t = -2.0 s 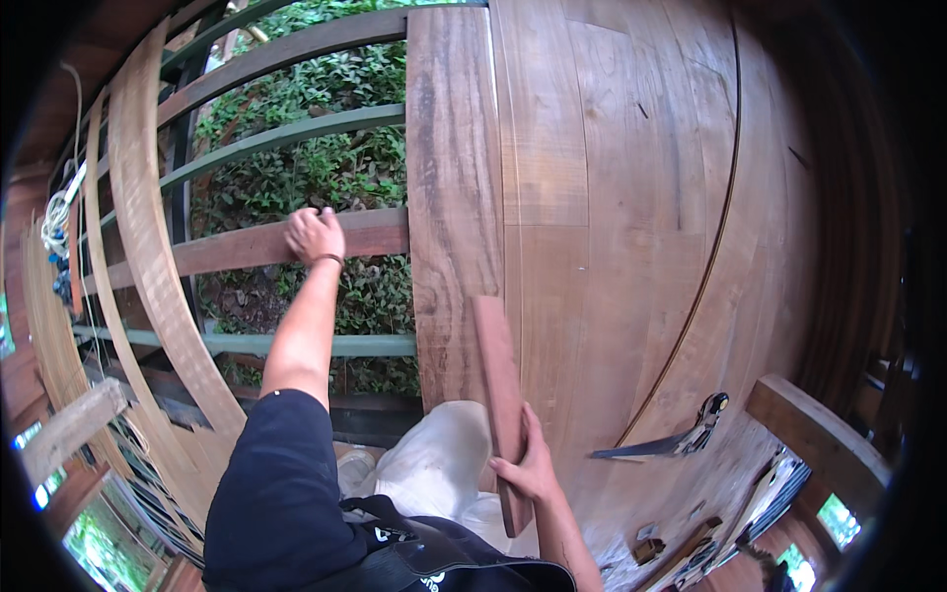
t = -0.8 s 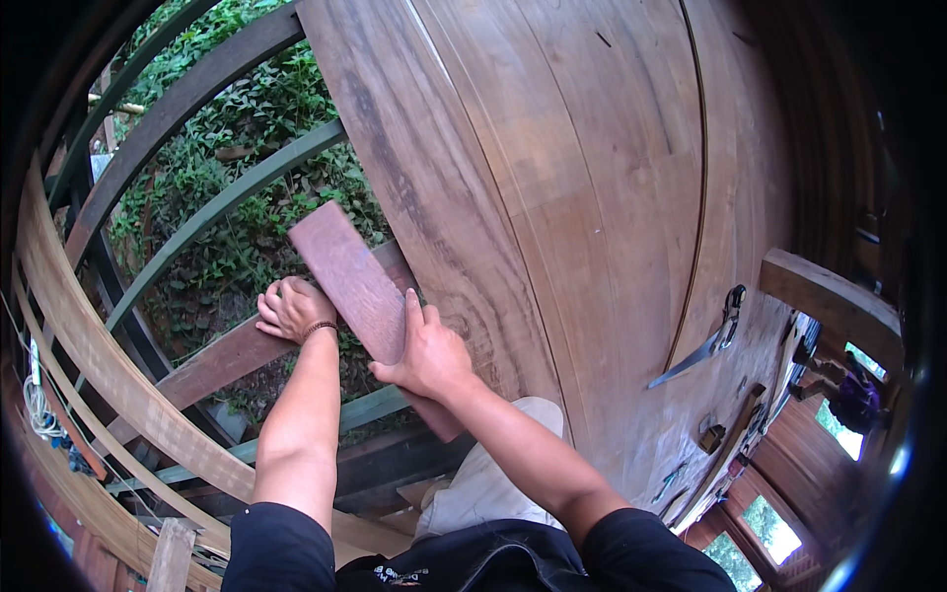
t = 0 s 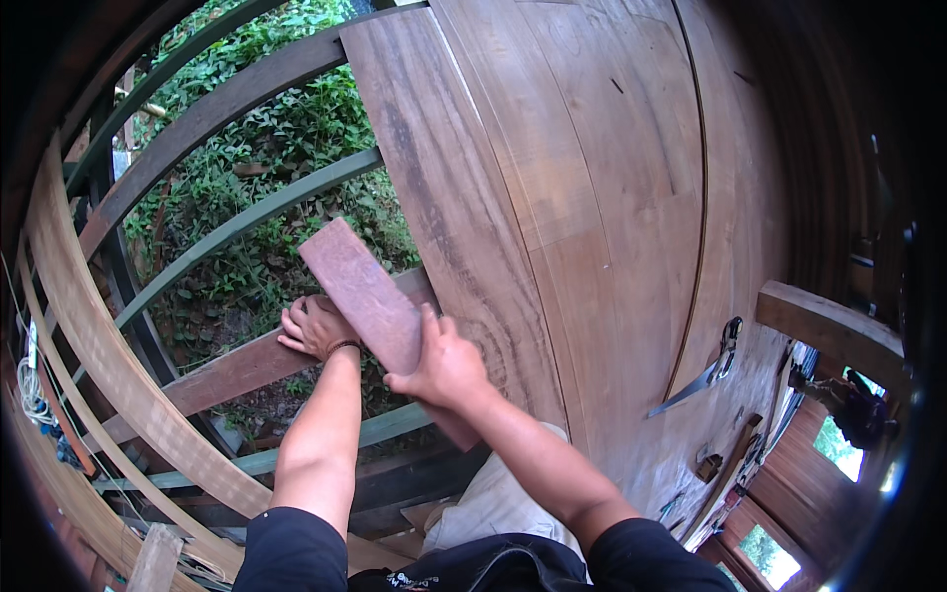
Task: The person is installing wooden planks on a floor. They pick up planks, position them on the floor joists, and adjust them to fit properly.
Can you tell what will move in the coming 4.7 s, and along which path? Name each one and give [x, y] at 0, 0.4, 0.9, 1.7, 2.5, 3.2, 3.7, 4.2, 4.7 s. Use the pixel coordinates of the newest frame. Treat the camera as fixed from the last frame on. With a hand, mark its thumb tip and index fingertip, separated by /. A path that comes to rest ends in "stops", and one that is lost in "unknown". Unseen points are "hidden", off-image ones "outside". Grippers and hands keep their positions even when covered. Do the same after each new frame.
short reddish-brown wooden block: [385, 326] [411, 319] [450, 410] [414, 478] [445, 443] [622, 308] [628, 295] stops
left hand: [321, 299]/[323, 302] [320, 296]/[320, 299] [316, 296]/[314, 298] [314, 293]/[312, 293] [315, 293]/[314, 294] [316, 292]/[312, 293] [327, 300]/[308, 298] [441, 295]/[420, 298] [440, 288]/[424, 287]
right hand: [399, 373]/[447, 303] [405, 371]/[457, 306] [451, 468]/[491, 400] [425, 492]/[432, 462] [450, 440]/[459, 444] [630, 342]/[640, 329] [598, 350]/[634, 335] [602, 353]/[635, 329] [599, 348]/[633, 325]

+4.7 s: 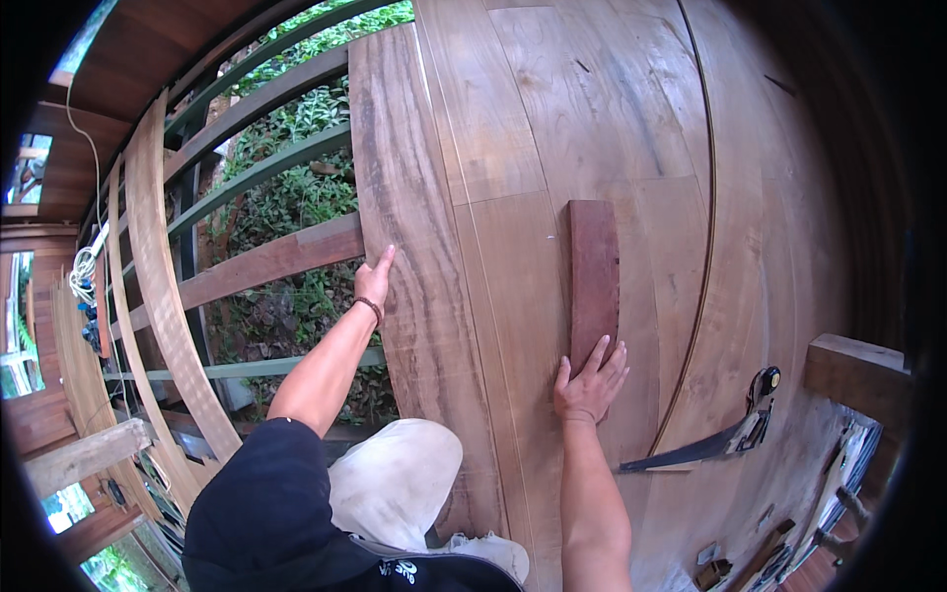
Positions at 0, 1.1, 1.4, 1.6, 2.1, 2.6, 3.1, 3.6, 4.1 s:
short reddish-brown wooden block: [593, 286] [597, 298] [541, 415] [466, 550] outside outside outside outside outside
left hand: [391, 247]/[389, 253] [407, 285]/[379, 283] [406, 268]/[376, 270] [407, 250]/[374, 251] [414, 381]/[415, 376] [431, 390]/[416, 380] [433, 392]/[417, 378] [434, 396]/[418, 384] [417, 348]/[424, 341]
right hand: [567, 361]/[609, 336] [574, 350]/[616, 327] [527, 460]/[573, 431] [459, 588]/[498, 563] outside outside/[437, 591] outside outside/[449, 589] outside

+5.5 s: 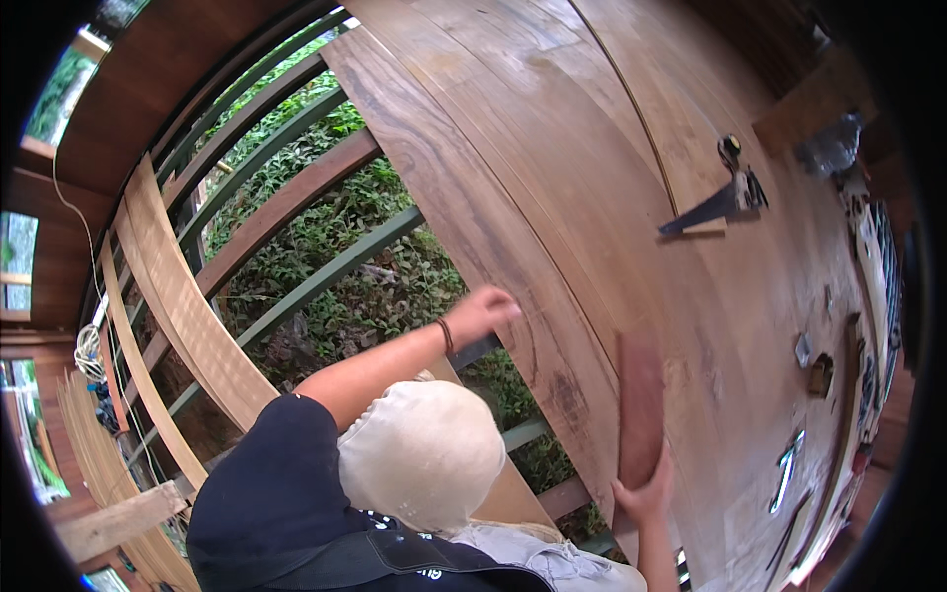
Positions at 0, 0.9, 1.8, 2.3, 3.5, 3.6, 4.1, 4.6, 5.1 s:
short reddish-brown wooden block: [641, 426] [408, 161] [424, 133] [410, 144] [328, 201] [329, 209] [325, 200] [344, 190] [294, 171]
left hand: [514, 304]/[504, 292] [393, 135]/[381, 146] [451, 139]/[404, 125] [432, 152]/[386, 146] [300, 168]/[298, 193] [302, 172]/[301, 196] [303, 163]/[309, 187] [319, 153]/[322, 176] [272, 135]/[273, 158]
right hand: [612, 485]/[663, 442] [542, 225]/[577, 199] [510, 121]/[528, 98] unknown

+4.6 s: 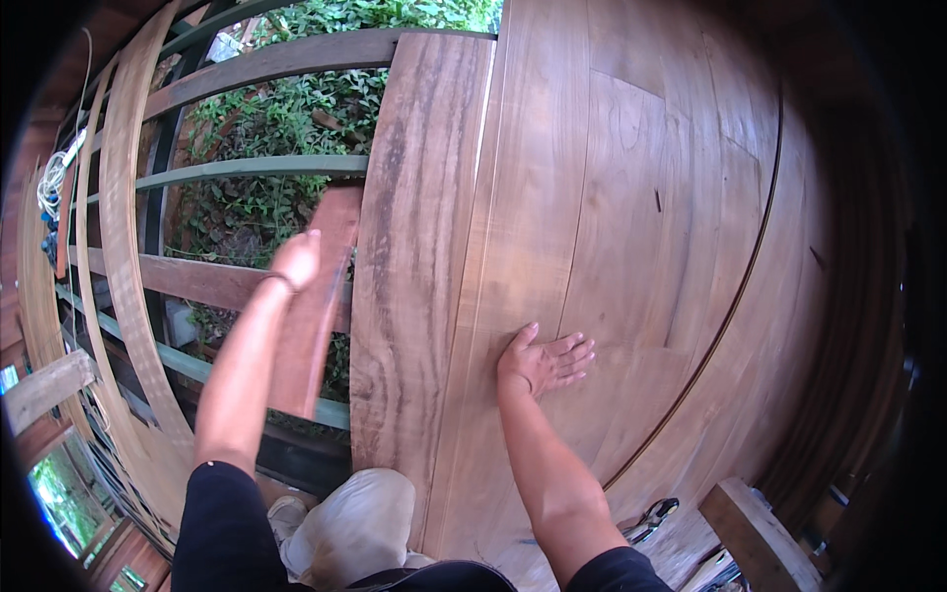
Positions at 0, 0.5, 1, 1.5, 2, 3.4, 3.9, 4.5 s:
short reddish-brown wooden block: [315, 296] [275, 222] [314, 206] [379, 317] [390, 319] [402, 337] stops
long dark-grained floor plank: [397, 407] [397, 407] [397, 407] [397, 407] [397, 407] [397, 407] [400, 452] [401, 471]
left hand: [312, 225]/[307, 244] [266, 154]/[263, 176] [331, 137]/[321, 154] [367, 283]/[352, 283] [413, 381]/[398, 336] [399, 314]/[400, 291] [373, 437]/[373, 425] [397, 436]/[388, 414]

